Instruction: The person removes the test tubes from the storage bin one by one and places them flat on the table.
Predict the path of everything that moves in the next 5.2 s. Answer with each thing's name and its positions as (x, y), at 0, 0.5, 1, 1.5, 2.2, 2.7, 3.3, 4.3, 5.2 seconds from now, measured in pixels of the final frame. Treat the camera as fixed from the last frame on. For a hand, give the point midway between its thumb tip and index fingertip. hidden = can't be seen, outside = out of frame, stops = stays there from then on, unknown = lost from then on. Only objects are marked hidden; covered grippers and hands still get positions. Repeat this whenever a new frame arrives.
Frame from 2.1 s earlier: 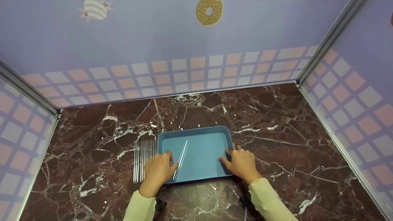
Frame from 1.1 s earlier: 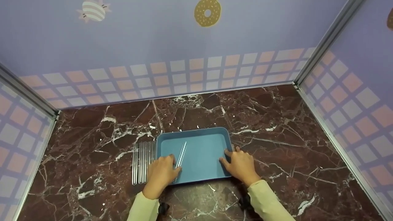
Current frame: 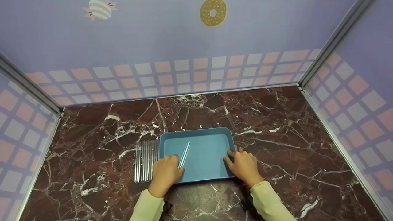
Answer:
clear glass test tube: (182, 161) (182, 161) (182, 160) (182, 160) (179, 159) (177, 158) (174, 159) (170, 158) (165, 158)
left hand: (178, 165) (177, 164) (177, 163) (175, 164) (172, 164) (171, 163) (168, 164) (165, 163) (162, 164)

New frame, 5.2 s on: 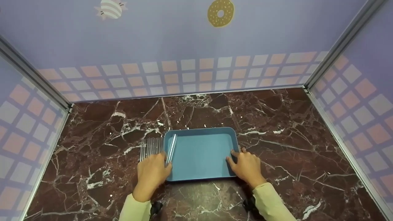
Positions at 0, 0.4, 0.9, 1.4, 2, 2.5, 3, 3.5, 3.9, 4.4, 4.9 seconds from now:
clear glass test tube: (170, 155) (168, 154) (163, 153) (160, 153) (157, 153) (153, 153) (148, 155) (144, 157) stops
left hand: (166, 161) (163, 160) (158, 160) (156, 160) (153, 160) (149, 160) (144, 162) (141, 163) stops

